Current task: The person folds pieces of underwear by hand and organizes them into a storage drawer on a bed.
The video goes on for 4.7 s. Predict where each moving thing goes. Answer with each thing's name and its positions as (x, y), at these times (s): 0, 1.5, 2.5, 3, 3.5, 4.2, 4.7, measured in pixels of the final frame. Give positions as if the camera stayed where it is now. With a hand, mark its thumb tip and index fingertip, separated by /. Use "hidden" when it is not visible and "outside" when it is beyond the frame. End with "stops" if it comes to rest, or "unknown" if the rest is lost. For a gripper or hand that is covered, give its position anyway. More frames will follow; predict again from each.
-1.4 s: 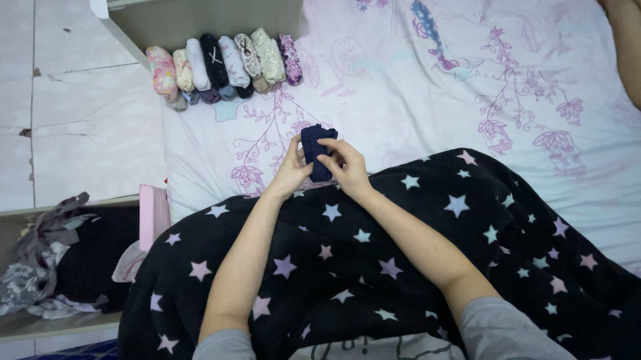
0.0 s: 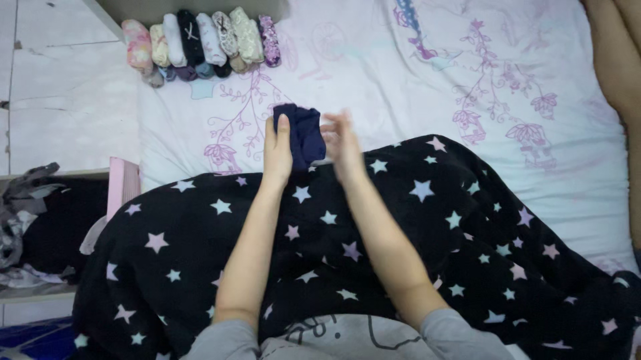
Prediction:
navy blue underwear: (301, 137) (297, 136) (300, 166) (297, 168) (308, 152) (321, 151) (283, 161)
left hand: (282, 119)/(280, 114) (294, 137)/(293, 130) (278, 147)/(294, 141) (286, 158)/(281, 152) (312, 177)/(302, 163) (326, 183)/(318, 180) (298, 153)/(275, 152)
right hand: (346, 116)/(326, 118) (304, 140)/(308, 136) (301, 141)/(294, 146) (290, 160)/(288, 147) (315, 137)/(307, 135) (327, 136)/(331, 124) (285, 161)/(288, 146)

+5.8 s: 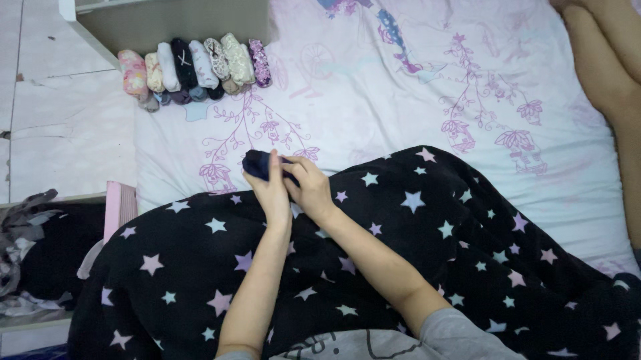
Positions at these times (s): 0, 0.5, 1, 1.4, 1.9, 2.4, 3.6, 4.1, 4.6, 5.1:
navy blue underwear: (265, 166) (257, 163) (262, 160) (293, 170) (299, 158) (301, 178) (309, 159) (310, 161) (292, 161) (271, 174)
left hand: (273, 158)/(256, 155) (254, 156)/(236, 147) (258, 153)/(249, 137) (299, 165)/(272, 138) (300, 161)/(289, 142) (280, 158)/(290, 161) (314, 186)/(306, 184) (299, 175)/(299, 177) (294, 162)/(288, 170) (273, 160)/(261, 165)
right hand: (284, 178)/(285, 164) (278, 183)/(284, 158) (291, 172)/(292, 160) (306, 158)/(289, 154) (308, 154)/(298, 152) (305, 159)/(293, 157) (315, 143)/(311, 142) (308, 151)/(313, 141) (292, 162)/(299, 152) (284, 184)/(275, 157)

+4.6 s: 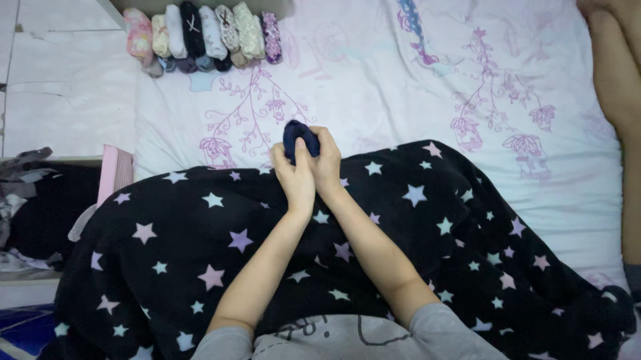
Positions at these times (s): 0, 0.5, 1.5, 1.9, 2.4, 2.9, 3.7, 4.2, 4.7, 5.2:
navy blue underwear: (299, 141) (276, 152) (271, 138) (267, 139) (289, 156) (302, 161) (313, 147) (323, 139) (295, 144) (277, 147)
left hand: (302, 143)/(295, 150) (280, 138)/(267, 143) (271, 138)/(252, 127) (265, 139)/(249, 123) (285, 154)/(280, 133) (285, 143)/(290, 144) (315, 176)/(308, 166) (314, 171)/(308, 162) (296, 151)/(291, 157) (283, 144)/(277, 145)
right hand: (300, 142)/(308, 133) (290, 164)/(283, 136) (300, 147)/(304, 145) (292, 158)/(292, 153) (293, 151)/(290, 141) (303, 147)/(297, 143) (317, 134)/(312, 133) (320, 133)/(329, 124) (294, 147)/(301, 134) (287, 159)/(286, 129)

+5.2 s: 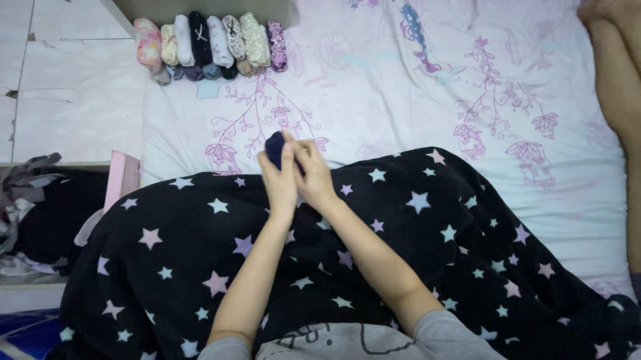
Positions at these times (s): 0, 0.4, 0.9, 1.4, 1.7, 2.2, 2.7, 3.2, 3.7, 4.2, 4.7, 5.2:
navy blue underwear: (278, 152) (291, 172) (301, 174) (294, 175) (291, 173) (288, 173) (304, 166) (324, 154) (326, 148) (312, 145) (305, 158) (294, 156)
left hand: (284, 149)/(279, 150) (282, 150)/(278, 153) (273, 156)/(286, 157) (276, 158)/(273, 155) (281, 164)/(271, 154) (278, 161)/(272, 167) (302, 172)/(299, 178) (317, 181)/(312, 186) (320, 180)/(311, 179) (316, 172)/(309, 167) (284, 147)/(288, 149) (275, 151)/(279, 154)
right hand: (289, 165)/(288, 134) (297, 155)/(287, 157) (297, 157)/(285, 166) (287, 168)/(287, 156) (287, 166)/(293, 156) (282, 172)/(288, 161) (306, 150)/(300, 152) (329, 141)/(333, 139) (326, 140)/(330, 137) (308, 152)/(317, 122) (306, 167)/(302, 134) (301, 170)/(288, 143)

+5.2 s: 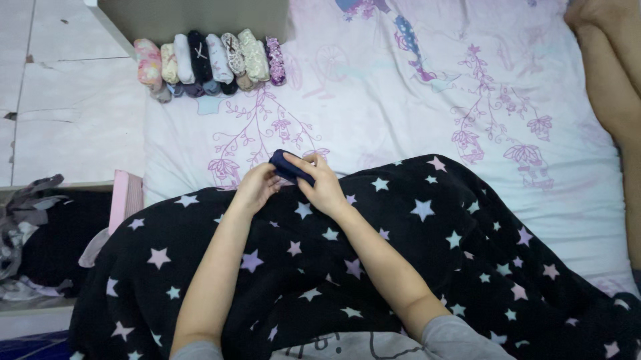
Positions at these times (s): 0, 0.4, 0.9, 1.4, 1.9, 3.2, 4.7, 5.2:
navy blue underwear: (292, 168) (291, 168) (288, 187) (284, 186) (292, 178) (290, 161) (300, 168) (298, 171)
left hand: (273, 163)/(277, 166) (269, 163)/(267, 168) (270, 178)/(262, 178) (288, 180)/(286, 173) (298, 185)/(289, 173) (281, 163)/(268, 142) (285, 158)/(285, 152) (283, 158)/(285, 155)
right hand: (299, 182)/(286, 155) (301, 184)/(283, 164) (305, 198)/(283, 192) (302, 175)/(302, 173) (306, 169)/(305, 172) (297, 177)/(300, 150) (290, 175)/(299, 147) (289, 175)/(298, 148)

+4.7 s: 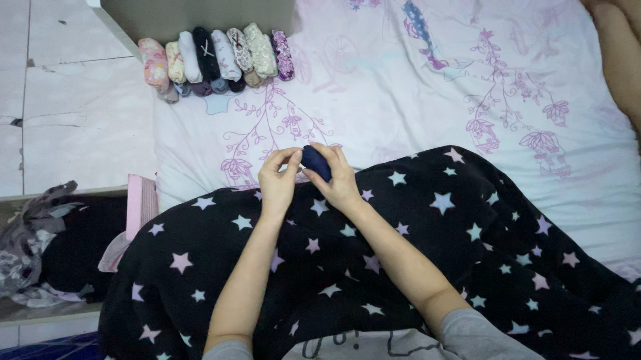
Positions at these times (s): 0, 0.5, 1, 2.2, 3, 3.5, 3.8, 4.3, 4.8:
navy blue underwear: (316, 164) (313, 167) (312, 182) (345, 155) (331, 164) (308, 168) (311, 76) (285, 45) (279, 45)
left hand: (299, 154)/(299, 148) (298, 155)/(299, 151) (295, 148)/(303, 160) (340, 167)/(330, 160) (330, 161)/(329, 167) (302, 161)/(291, 160) (250, 117)/(249, 114) (257, 116)/(253, 111) (255, 121)/(251, 115)
right hand: (305, 171)/(314, 143) (305, 172)/(312, 144) (302, 185)/(305, 163) (335, 148)/(336, 148) (340, 143)/(334, 138) (313, 167)/(314, 160) (314, 76)/(320, 84) (279, 45)/(288, 34) (292, 111)/(291, 112)

